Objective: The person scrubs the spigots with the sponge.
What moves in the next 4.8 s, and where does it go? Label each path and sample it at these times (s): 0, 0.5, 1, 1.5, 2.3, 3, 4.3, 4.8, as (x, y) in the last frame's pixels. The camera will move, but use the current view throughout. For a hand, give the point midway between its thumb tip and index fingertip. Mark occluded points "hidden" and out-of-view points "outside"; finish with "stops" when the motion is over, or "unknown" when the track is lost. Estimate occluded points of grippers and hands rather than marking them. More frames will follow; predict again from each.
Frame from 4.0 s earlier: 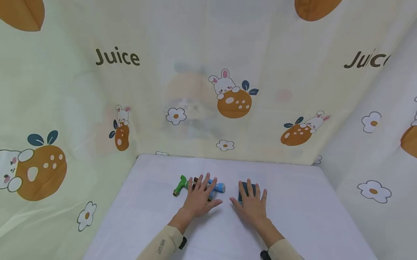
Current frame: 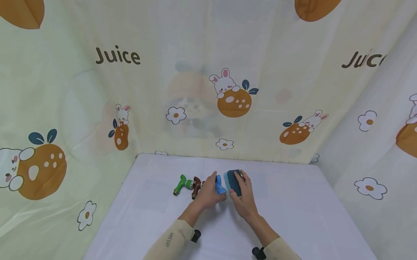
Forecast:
blue spigot: (220, 186) (215, 181) (216, 181) (217, 179) (219, 182) (214, 178) (224, 186) (224, 182)
blue sponge with dark scouring side: (233, 182) (225, 184) (223, 181) (222, 179) (225, 179) (225, 181) (231, 173) (229, 175)
right hand: (239, 179) (232, 182) (226, 179) (226, 172) (232, 174) (231, 176) (234, 169) (236, 169)

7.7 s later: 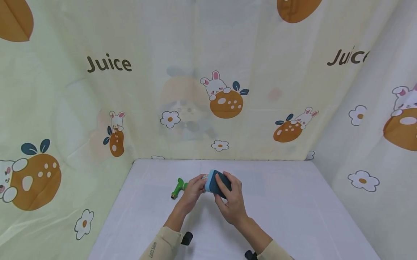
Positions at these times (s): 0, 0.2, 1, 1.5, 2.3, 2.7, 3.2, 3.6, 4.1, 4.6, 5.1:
blue spigot: hidden hidden (208, 186) (208, 187) (211, 191) (213, 189) (217, 188) (218, 186) (212, 181) (209, 178) (209, 179)
blue sponge with dark scouring side: (218, 183) (218, 183) (220, 185) (221, 186) (222, 185) (227, 179) (228, 178) (228, 180) (226, 185) (220, 184) (218, 180)
left hand: (216, 176) (218, 179) (217, 182) (217, 182) (220, 186) (221, 187) (224, 191) (225, 185) (220, 179) (218, 180) (219, 182)
right hand: (222, 182) (223, 182) (224, 184) (224, 185) (227, 185) (231, 181) (232, 176) (234, 175) (230, 178) (223, 180) (221, 175)

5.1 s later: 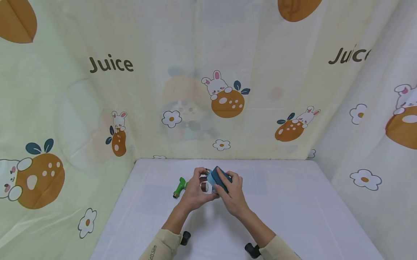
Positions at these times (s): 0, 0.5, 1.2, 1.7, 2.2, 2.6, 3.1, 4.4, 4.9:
blue spigot: (210, 178) (218, 184) (218, 183) (208, 174) (208, 175) (212, 177) (207, 174) (211, 185) (214, 186)
blue sponge with dark scouring side: (220, 179) (222, 177) (230, 177) (225, 182) (223, 181) (228, 175) stops
left hand: (221, 181) (223, 185) (222, 183) (212, 175) (212, 175) (215, 176) (209, 169) (219, 183) (220, 187)
right hand: (223, 174) (229, 172) (237, 172) (230, 178) (227, 178) (231, 174) (232, 178) stops

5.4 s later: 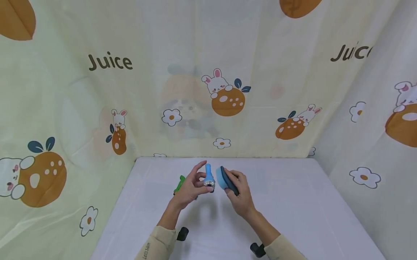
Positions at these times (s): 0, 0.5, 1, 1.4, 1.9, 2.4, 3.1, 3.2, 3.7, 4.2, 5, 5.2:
blue spigot: (209, 178) (207, 175) (209, 179) (208, 177) (210, 178) (213, 180) (213, 178) (212, 177) (204, 171) (209, 175) (203, 172) (205, 176)
blue sponge with dark scouring side: (226, 180) (219, 183) (219, 180) (219, 178) (220, 176) (223, 174) (231, 174) (233, 175) (225, 177) (227, 174) (219, 177) (218, 177)
left hand: (217, 173) (217, 175) (219, 178) (218, 179) (220, 179) (221, 180) (219, 178) (218, 176) (210, 169) (214, 173) (210, 166) (210, 164)
right hand: (232, 177) (223, 180) (223, 175) (223, 175) (224, 171) (228, 170) (237, 170) (239, 170) (232, 175) (232, 170) (226, 175) (223, 176)

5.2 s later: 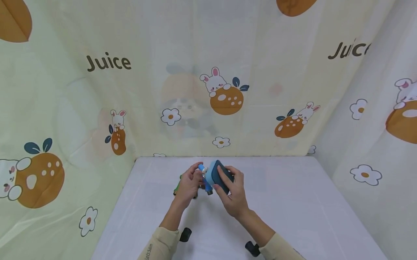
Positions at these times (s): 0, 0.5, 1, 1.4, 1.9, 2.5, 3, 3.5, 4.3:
blue spigot: (205, 176) (204, 175) (205, 176) (205, 177) (209, 177) (206, 175) (211, 179) (213, 181) (208, 176)
left hand: (209, 164) (208, 164) (210, 165) (212, 165) (215, 166) (216, 171) (219, 177) (220, 180) (214, 174)
right hand: (223, 175) (228, 174) (226, 173) (229, 171) (232, 165) (226, 169) (225, 170) (227, 174) (230, 170)

